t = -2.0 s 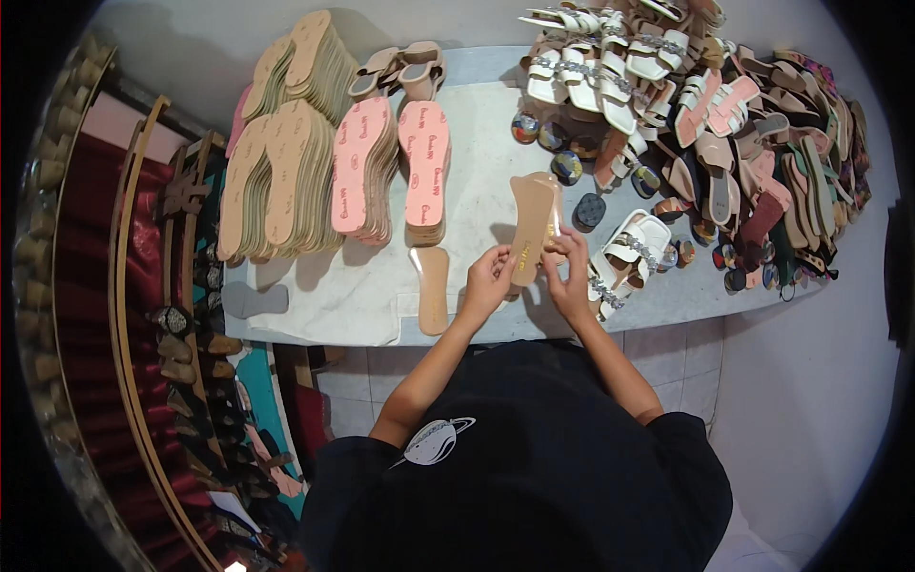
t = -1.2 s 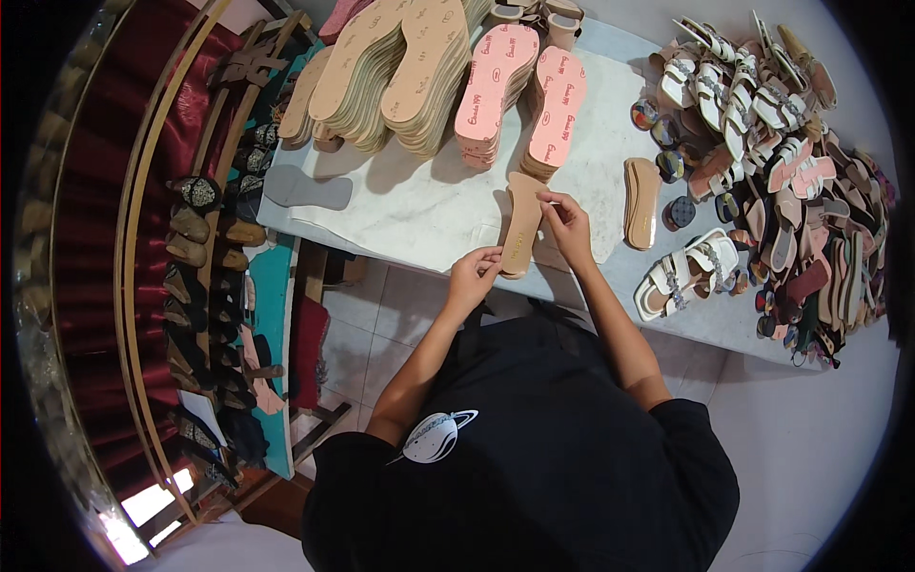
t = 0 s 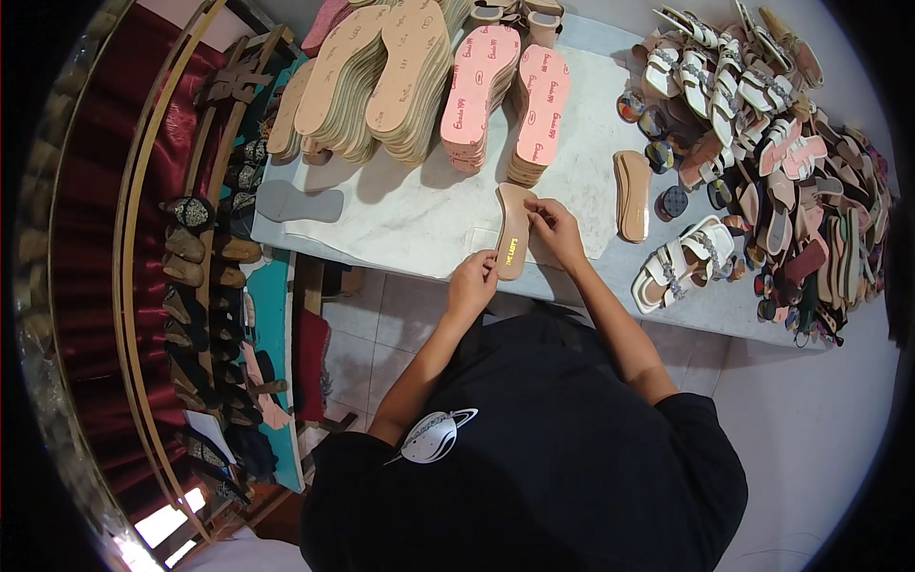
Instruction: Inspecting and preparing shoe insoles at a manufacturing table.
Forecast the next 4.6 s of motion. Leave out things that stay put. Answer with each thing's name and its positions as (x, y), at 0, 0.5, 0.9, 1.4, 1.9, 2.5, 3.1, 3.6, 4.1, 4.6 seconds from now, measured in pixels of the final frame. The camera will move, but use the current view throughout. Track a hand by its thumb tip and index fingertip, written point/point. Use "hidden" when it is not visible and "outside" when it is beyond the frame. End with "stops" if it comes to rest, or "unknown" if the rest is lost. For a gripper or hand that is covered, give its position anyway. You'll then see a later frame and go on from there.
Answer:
tan glossy insole with gold lettering: (633, 194) (633, 194) (633, 194) (633, 194) (633, 194) (633, 194) (630, 191) (648, 184) (635, 200) (634, 238)
left hand: (496, 268)/(494, 254) (494, 271)/(499, 250) (496, 269)/(505, 251) (585, 254)/(591, 237) (606, 258)/(620, 233) (604, 254)/(615, 228) (603, 250)/(614, 224) (623, 230)/(621, 218) (630, 211)/(626, 220) (633, 243)/(626, 247)
right hand: (533, 216)/(529, 205) (528, 221)/(527, 206) (535, 224)/(531, 203) (609, 241)/(613, 222) (621, 241)/(629, 223) (616, 240)/(622, 228) (626, 229)/(630, 224) (662, 218)/(661, 215) (649, 221)/(645, 215) (641, 197)/(635, 191)

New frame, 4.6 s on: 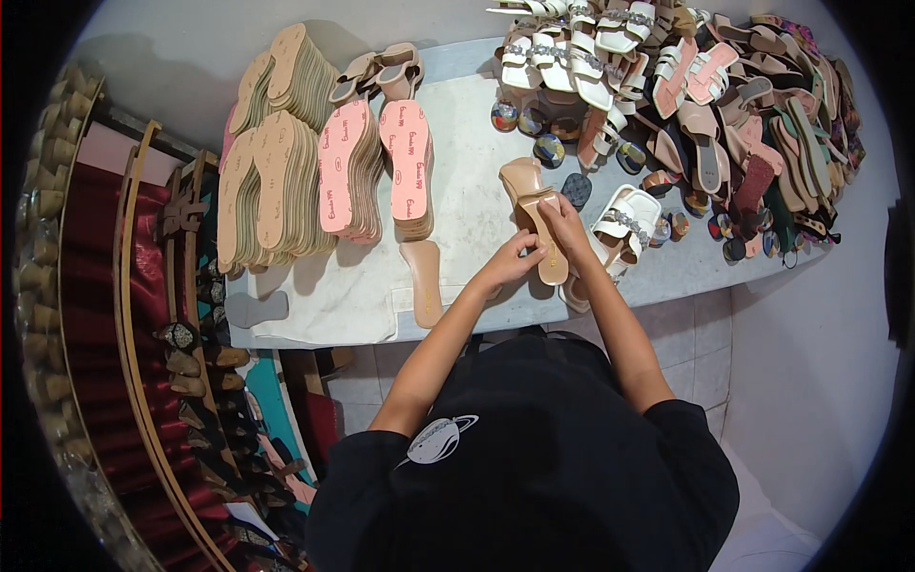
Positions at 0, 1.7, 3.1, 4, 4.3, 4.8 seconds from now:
tan glossy insole with gold lettering: (548, 242) (429, 279) (422, 283) stops
left hand: (545, 249)/(542, 254) (429, 308)/(428, 298) (433, 325)/(433, 314) (435, 324)/(433, 314) (435, 324)/(434, 314) (435, 325)/(433, 306)
right hand: (540, 200)/(537, 195) (442, 269)/(442, 270) (437, 272)/(440, 269) (442, 267)/(448, 265) (442, 264)/(449, 264) (444, 264)/(451, 252)

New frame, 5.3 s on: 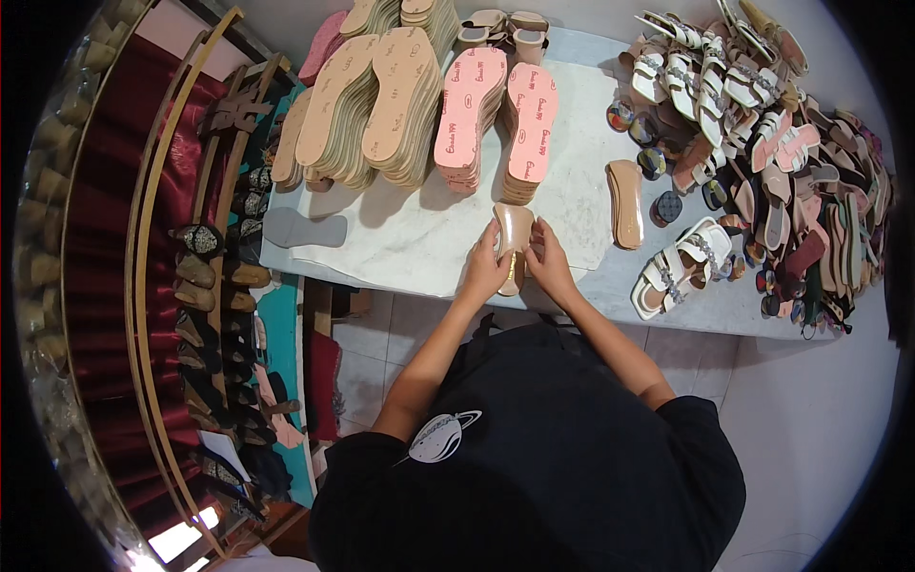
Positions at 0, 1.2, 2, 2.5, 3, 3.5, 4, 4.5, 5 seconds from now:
tan glossy insole with gold lettering: (626, 203) (626, 203) (622, 201) (643, 189) (625, 204) (614, 232) (536, 235) (512, 245) (513, 249)
left hand: (508, 252)/(492, 218) (582, 263)/(592, 238) (593, 260)/(609, 240) (611, 242)/(614, 230) (614, 181)/(605, 180) (618, 208)/(616, 206) (515, 270)/(510, 257) (513, 308)/(484, 255) (517, 302)/(494, 261)
right hand: (526, 248)/(540, 218) (598, 247)/(599, 234) (621, 240)/(622, 233) (662, 215)/(662, 212) (619, 248)/(619, 244) (628, 235)/(632, 226) (548, 228)/(546, 228) (520, 235)/(520, 240) (521, 242)/(522, 242)

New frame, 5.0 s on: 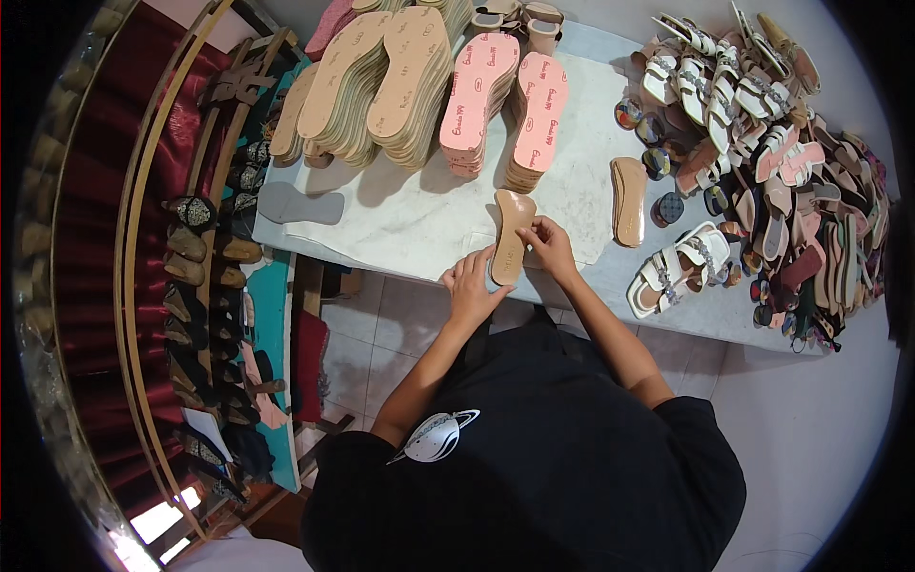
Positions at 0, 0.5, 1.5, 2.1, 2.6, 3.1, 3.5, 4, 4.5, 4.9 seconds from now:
left hand: (512, 291)/(491, 248) (510, 288)/(503, 264) (515, 282)/(502, 260) (584, 263)/(592, 237) (605, 257)/(615, 213) (626, 230)/(624, 202) (604, 231)/(609, 209) (599, 233)/(611, 210) (597, 239)/(610, 214) (616, 239)/(633, 206)
right hand: (520, 231)/(521, 231) (523, 229)/(529, 214) (527, 229)/(543, 211) (614, 247)/(619, 239) (618, 241)/(621, 233) (640, 234)/(641, 230) (633, 240)/(640, 230) (626, 231)/(627, 223) (627, 236)/(627, 226) (627, 239)/(632, 220)

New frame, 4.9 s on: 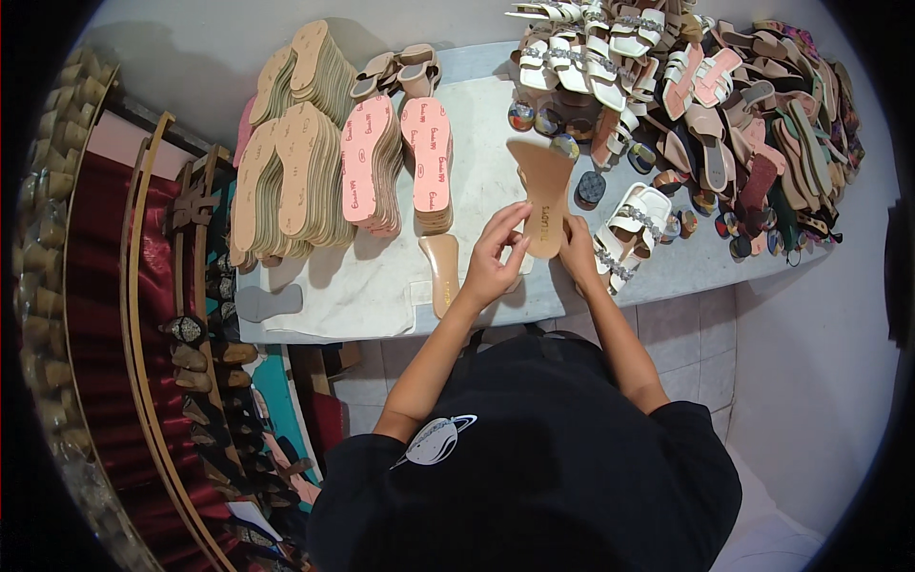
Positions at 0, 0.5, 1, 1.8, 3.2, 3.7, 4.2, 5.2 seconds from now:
tan glossy insole with gold lettering: (545, 199) (530, 222) (509, 231) (494, 251) (478, 275) (474, 278) (474, 266) (451, 272)
left hand: (526, 244)/(529, 207) (515, 262)/(518, 232) unknown
right hand: (561, 234)/(559, 214) (544, 238)/(536, 226) (519, 255)/(517, 241) (508, 281)/(505, 258) (488, 286)/(490, 278) (484, 282)/(485, 265) (488, 263)/(483, 259) (460, 267)/(462, 251)

